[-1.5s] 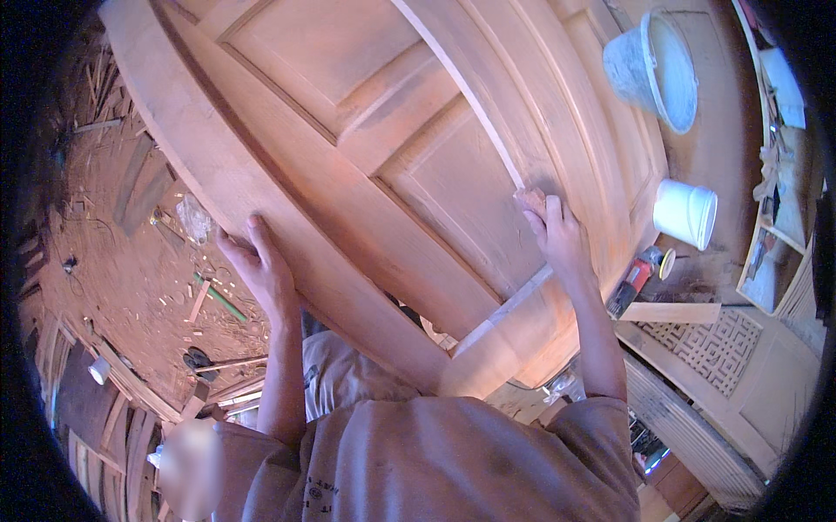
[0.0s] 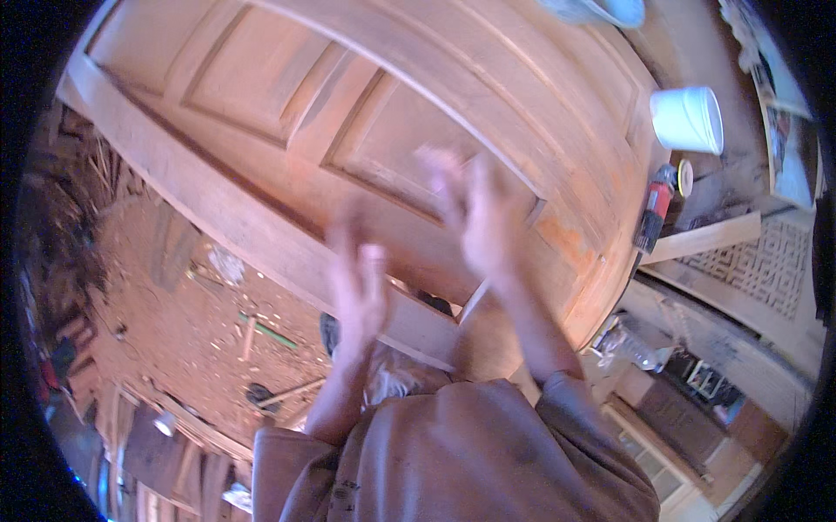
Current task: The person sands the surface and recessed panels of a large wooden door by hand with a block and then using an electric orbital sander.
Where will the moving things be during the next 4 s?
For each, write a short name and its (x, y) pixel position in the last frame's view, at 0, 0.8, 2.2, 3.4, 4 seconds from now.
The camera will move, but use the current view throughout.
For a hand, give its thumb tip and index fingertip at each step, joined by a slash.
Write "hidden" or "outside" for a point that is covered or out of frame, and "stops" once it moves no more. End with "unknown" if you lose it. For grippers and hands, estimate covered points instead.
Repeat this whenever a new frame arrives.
small wooden sanding block: (440, 164) (456, 157) (472, 139) (513, 178) (511, 176)
left hand: (341, 239)/(308, 221) (446, 172)/(475, 173) (463, 156)/(480, 150) (504, 183)/(513, 183) (495, 179)/(507, 178)
right hand: (440, 184)/(456, 172) (503, 285)/(536, 274) stops

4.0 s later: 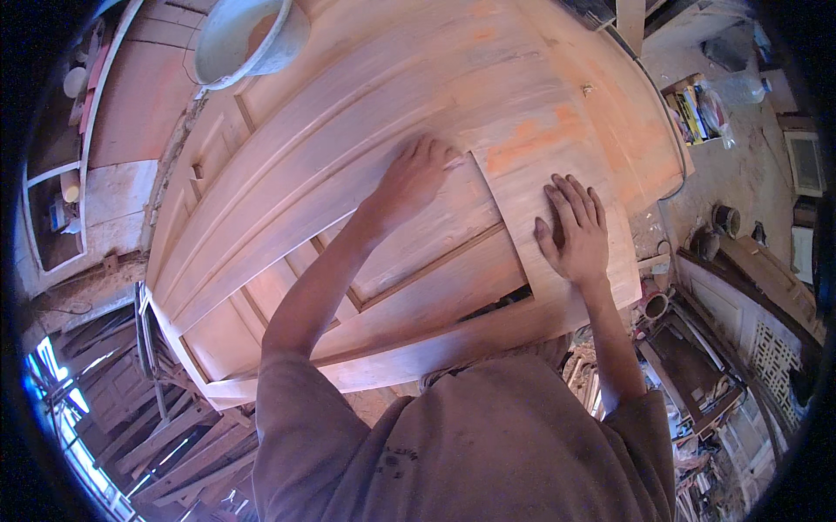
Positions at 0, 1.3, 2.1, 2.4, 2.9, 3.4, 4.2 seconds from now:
small wooden sanding block: (441, 155) (400, 163) (404, 159) (346, 195) (329, 205) (332, 200) (292, 220)
left hand: (438, 174)/(443, 160) (316, 373)/(302, 381) (308, 361)/(298, 361) (309, 360)/(300, 360) (310, 359)/(301, 361) (312, 355)/(302, 359) (319, 354)/(308, 356)
right hand: (543, 223)/(551, 189) (416, 165)/(407, 154) (415, 166)/(403, 148) (358, 199)/(344, 183) (336, 212)/(321, 194) (337, 207)/(316, 191) (299, 228)/(275, 213)

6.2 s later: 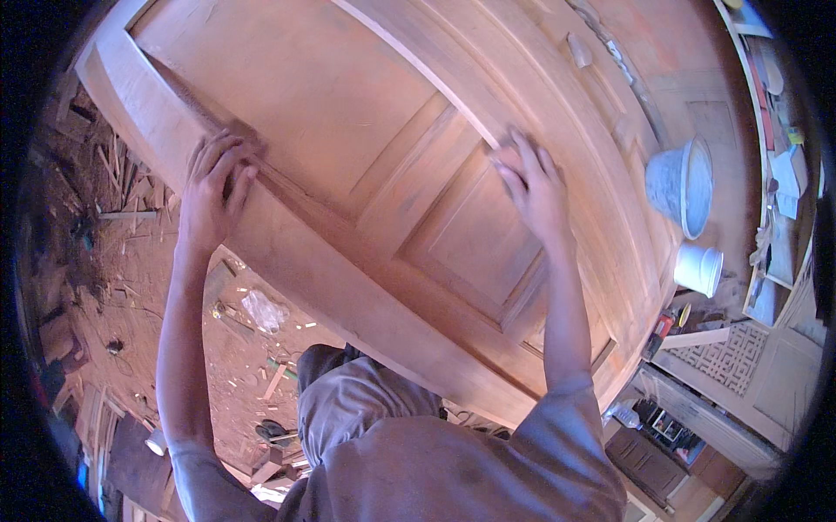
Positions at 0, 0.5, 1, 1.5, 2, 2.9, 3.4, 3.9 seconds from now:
small wooden sanding block: (508, 158) (567, 223) (556, 238) (538, 185) (536, 188) (471, 111) (483, 52) (433, 82)
left hand: (248, 165)/(244, 148) (248, 170)/(244, 165) (245, 172)/(246, 167) (243, 171)/(243, 164) (242, 171)/(241, 166) (249, 173)/(248, 166) (247, 182)/(246, 175) (248, 188)/(250, 177)
right hand: (517, 181)/(528, 144) (561, 231)/(572, 210) (550, 245)/(568, 235) (536, 198)/(550, 183) (537, 198)/(549, 189) (471, 123)/(491, 116) (475, 56)/(496, 57) (430, 95)/(453, 90)

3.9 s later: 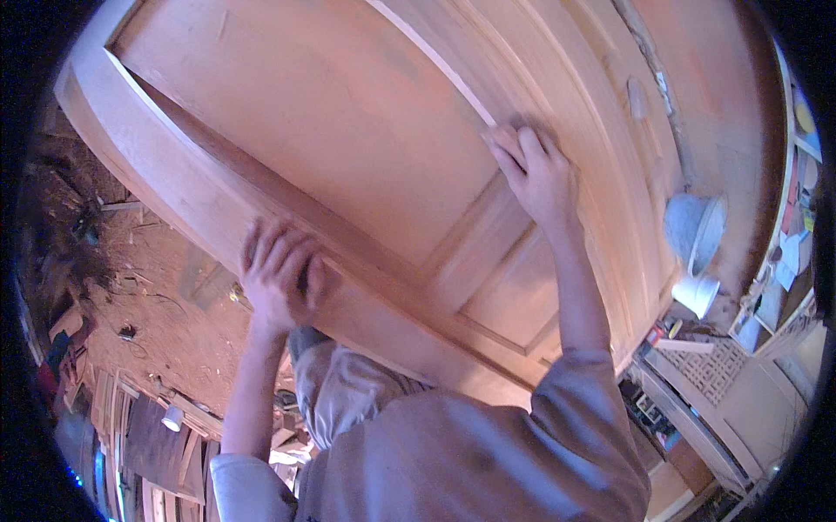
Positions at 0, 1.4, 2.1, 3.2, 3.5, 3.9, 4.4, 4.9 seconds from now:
small wooden sanding block: (504, 141) (462, 91) outside outside outside outside outside outside
left hand: (313, 256)/(313, 244) (144, 151)/(141, 128) (142, 92)/(138, 100) (143, 83)/(141, 92) (140, 82)/(138, 92) (144, 88)/(143, 97) (150, 91)/(147, 99) (150, 93)/(149, 103)
right hand: (500, 156)/(523, 154) (452, 86)/(485, 90) outside outside outside outside outside outside

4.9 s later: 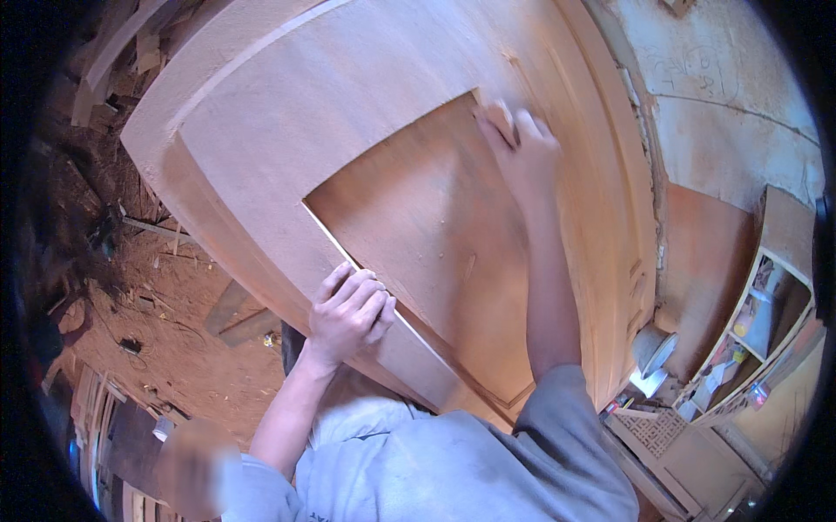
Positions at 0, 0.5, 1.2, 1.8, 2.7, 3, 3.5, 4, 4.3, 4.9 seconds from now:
small wooden sanding block: (498, 119) (494, 106) (518, 143) (489, 98) (418, 265) (410, 244) (356, 186) (408, 157) (423, 152) (432, 144)
left hand: (388, 296)/(381, 301) (391, 293)/(382, 297) (391, 287)/(380, 289) (389, 286)/(378, 288) (370, 322)/(378, 309) (281, 395)/(277, 384) (303, 91)/(313, 43) (308, 96)/(314, 40) stops
right hand: (483, 122)/(511, 131) (486, 110)/(519, 121) (515, 144)/(526, 147) (482, 95)/(496, 97) (418, 252)/(414, 241) (416, 228)/(420, 217) (364, 172)/(421, 177) (413, 139)/(466, 148) (427, 134)/(478, 145) (440, 125)/(493, 136)

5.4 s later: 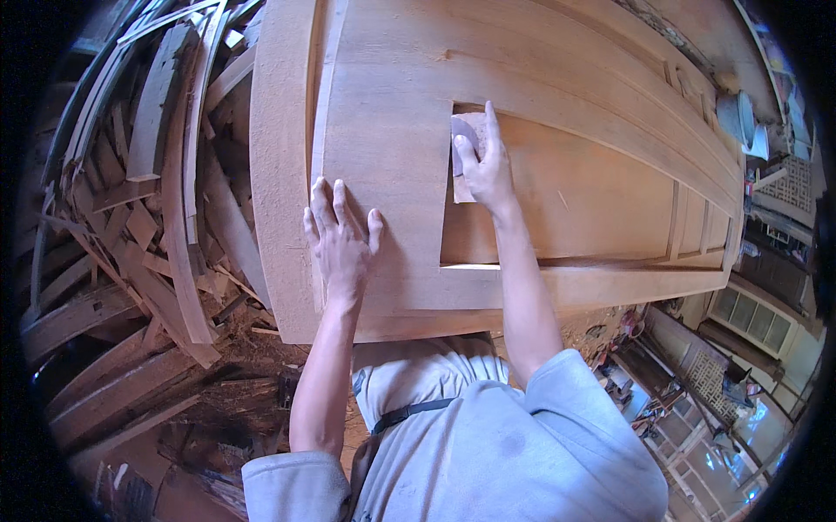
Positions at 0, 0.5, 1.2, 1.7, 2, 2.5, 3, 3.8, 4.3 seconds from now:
small wooden sanding block: (468, 151) (460, 235) (472, 190) (461, 196) (467, 178) (461, 186) (453, 201) (457, 194) (457, 219)
left hand: (371, 211)/(334, 182) (371, 208)/(333, 180) (375, 199)/(338, 173) (369, 192)/(336, 167) (374, 197)/(331, 173) (371, 198)/(331, 173) stops
right hand: (461, 137)/(490, 106) (450, 225)/(483, 187) (488, 187)/(469, 177) (471, 215)/(451, 231) (470, 195)/(454, 210) (471, 199)/(448, 222) (464, 214)/(443, 239) (470, 207)/(447, 228) (463, 232)/(444, 253)

